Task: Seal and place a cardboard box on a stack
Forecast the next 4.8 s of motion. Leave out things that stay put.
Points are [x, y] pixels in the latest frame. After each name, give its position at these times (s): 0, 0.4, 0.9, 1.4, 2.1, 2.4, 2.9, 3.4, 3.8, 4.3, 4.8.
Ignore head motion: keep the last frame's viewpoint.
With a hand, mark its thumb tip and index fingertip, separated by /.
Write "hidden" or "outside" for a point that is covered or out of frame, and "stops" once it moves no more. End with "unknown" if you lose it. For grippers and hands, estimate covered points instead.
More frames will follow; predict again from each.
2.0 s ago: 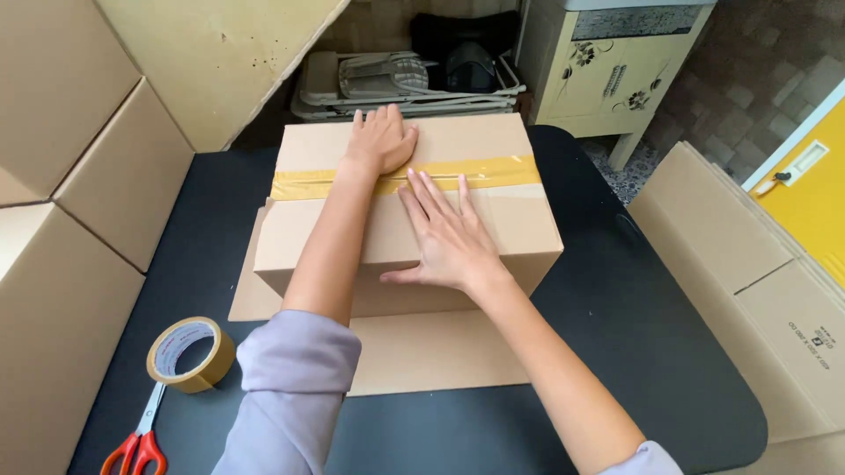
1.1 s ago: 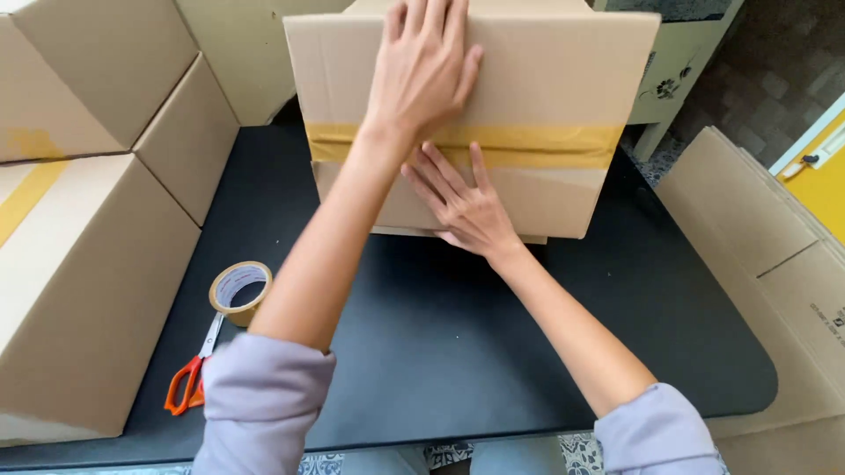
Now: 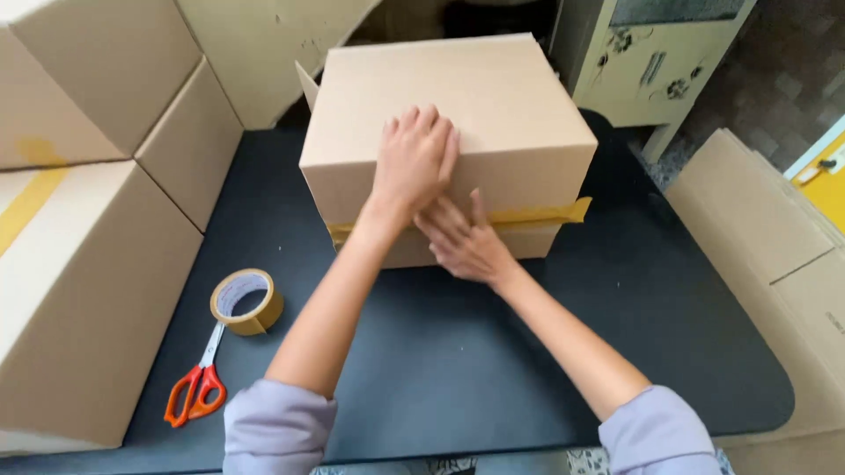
brown cardboard box: [446, 148] [448, 154] [453, 141] [447, 155] [445, 166] [447, 162] [442, 155] [441, 162] [432, 168] [436, 172] [438, 176]
left hand: [460, 134]/[444, 135] [444, 118]/[434, 100] [431, 87]/[426, 57] [398, 10]/[403, 10] [429, 109]/[421, 116] [445, 147]/[432, 119] [465, 240]/[435, 226] [451, 202]/[418, 211] [445, 190]/[417, 207] [435, 206]/[414, 220] [334, 195]/[309, 164]
right hand: [432, 240]/[416, 217] [476, 79]/[480, 18] [451, 127]/[473, 90] [457, 208]/[483, 153] [451, 250]/[463, 212] [497, 158]/[497, 99] [556, 128]/[567, 89] [583, 160]/[630, 78] [531, 178]/[531, 142] [534, 188]/[533, 174] [538, 189]/[534, 174]

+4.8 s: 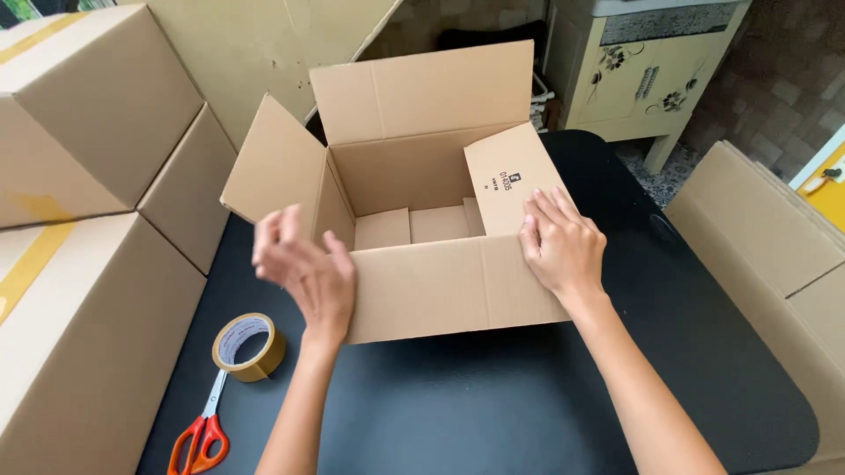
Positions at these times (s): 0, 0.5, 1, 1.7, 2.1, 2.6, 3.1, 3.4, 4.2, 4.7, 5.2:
brown cardboard box: [429, 211] [436, 214] [445, 214] [438, 208] [439, 207] [431, 206] [437, 206] [435, 201] [441, 221] [445, 242] [447, 237]
left hand: [325, 238]/[297, 212] [361, 263]/[345, 225] [320, 288]/[337, 254] [310, 222]/[313, 235] [322, 225]/[327, 202] [372, 233]/[378, 217] [446, 229]/[438, 222] [439, 224]/[433, 226] [440, 219]/[433, 224] [445, 237]/[435, 247] [269, 290]/[255, 292]
right hand: [529, 220]/[524, 204] [528, 221]/[524, 206] [575, 210]/[550, 213] [578, 209]/[564, 219] [575, 214]/[554, 185] [538, 220]/[540, 201] [450, 173]/[442, 137] [458, 110]/[440, 41] [458, 188]/[457, 164] [438, 212]/[433, 195] [435, 208]/[430, 184]

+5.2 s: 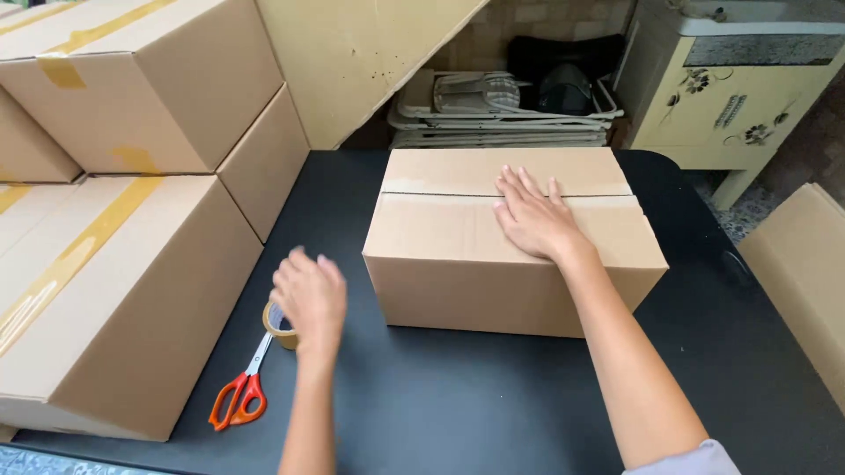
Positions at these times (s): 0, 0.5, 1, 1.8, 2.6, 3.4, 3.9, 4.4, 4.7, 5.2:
roll of brown packing tape: [280, 323] [307, 284] [468, 159] [492, 166] [453, 171] [440, 175] stops
left hand: [327, 265]/[313, 265] [310, 278]/[304, 284] [472, 201]/[475, 196] [453, 182]/[452, 189] [383, 166]/[382, 186] [362, 189]/[363, 207] [379, 202]/[380, 222] [353, 210]/[366, 210] [364, 181]/[383, 181] [371, 159]/[400, 172]
right hand: [500, 209]/[496, 185] [491, 210]/[474, 187] [486, 173]/[494, 163] [513, 165]/[516, 155] [474, 185]/[480, 155] [469, 181]/[461, 132] [466, 183]/[463, 135] [465, 185]/[459, 139] stops

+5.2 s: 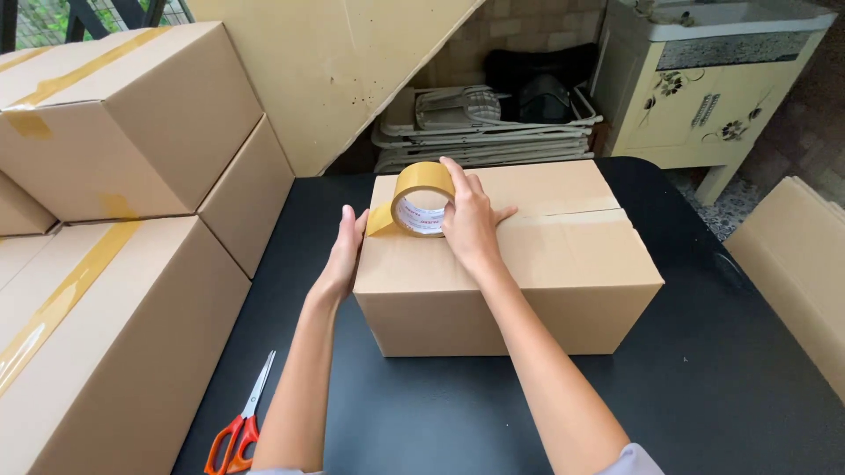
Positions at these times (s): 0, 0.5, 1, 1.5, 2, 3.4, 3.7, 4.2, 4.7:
roll of brown packing tape: [424, 199] [423, 200] [423, 200] [457, 201] [482, 197] [560, 191] [562, 190] [575, 194] [580, 198]
left hand: [354, 192]/[385, 199] [369, 213]/[387, 216] [437, 242]/[358, 169] [434, 245]/[360, 174] [434, 244]/[361, 176] [420, 239]/[376, 233] [420, 240]/[368, 241] [433, 242]/[396, 176] [506, 247]/[460, 175]
right hand: [454, 209]/[442, 162] [454, 208]/[443, 163] [454, 209]/[443, 158] [483, 206]/[449, 155] [502, 187]/[482, 151] [577, 185]/[564, 161] [581, 185]/[563, 157] [580, 196]/[577, 153] [604, 194]/[571, 157]

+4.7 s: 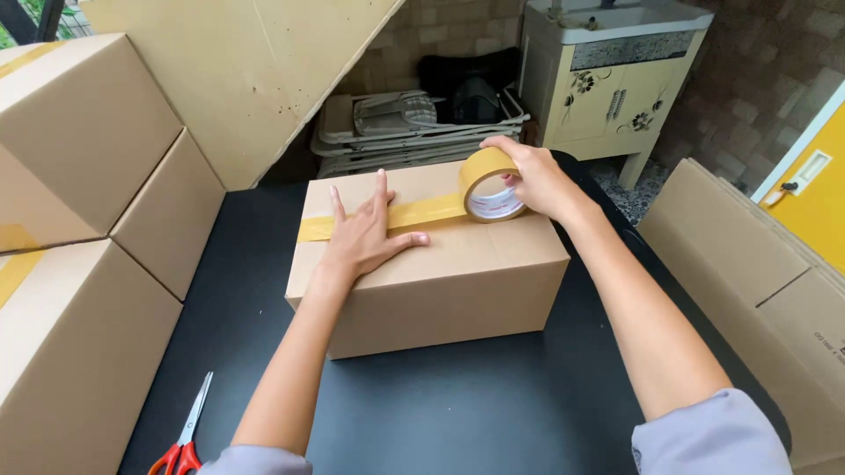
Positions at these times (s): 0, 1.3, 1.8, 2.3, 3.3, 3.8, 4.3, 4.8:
roll of brown packing tape: [492, 185] [563, 182] [570, 204] [560, 223] [564, 237] [570, 233] stops
red-handled scissors: [184, 441] [184, 441] [184, 441] [184, 441] [184, 441] [184, 441] [184, 441] [151, 459]
left hand: [433, 237]/[385, 172] [434, 236]/[384, 182] [433, 236]/[384, 182] [431, 237]/[384, 181] [431, 232]/[386, 179] [415, 221]/[377, 175] [242, 342]/[228, 331] [177, 474]/outside
right hand: [517, 180]/[484, 149] [578, 162]/[546, 146] [578, 193]/[548, 173] [569, 211]/[540, 191] [565, 228]/[537, 187] [453, 225]/[453, 199] [419, 242]/[415, 223] [190, 462]/[175, 463]

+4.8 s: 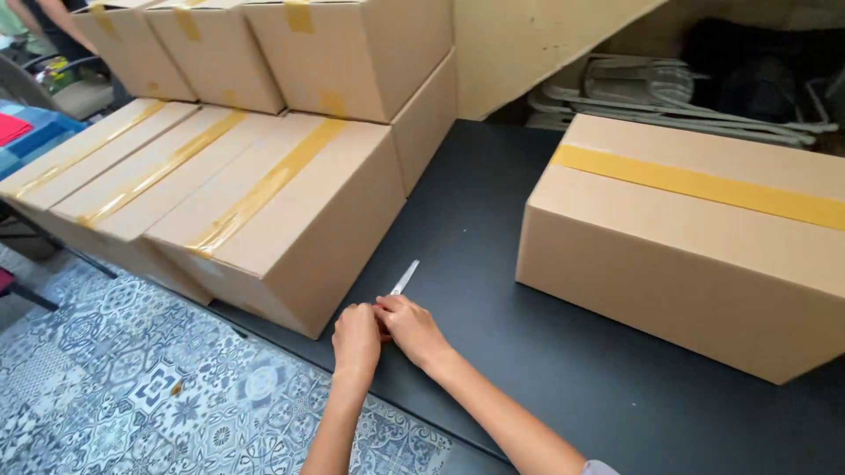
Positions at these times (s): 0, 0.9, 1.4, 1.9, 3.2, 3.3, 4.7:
roll of brown packing tape: outside outside outside outside outside outside [442, 274]
red-handled scissors: [392, 298] [693, 326] outside outside outside outside [406, 282]
left hand: [375, 321]/[371, 324] [620, 351]/[596, 346] outside outside outside outside [391, 302]/[392, 305]
right hand: [385, 318]/[375, 312] outside outside outside outside outside [447, 253]/[432, 246]

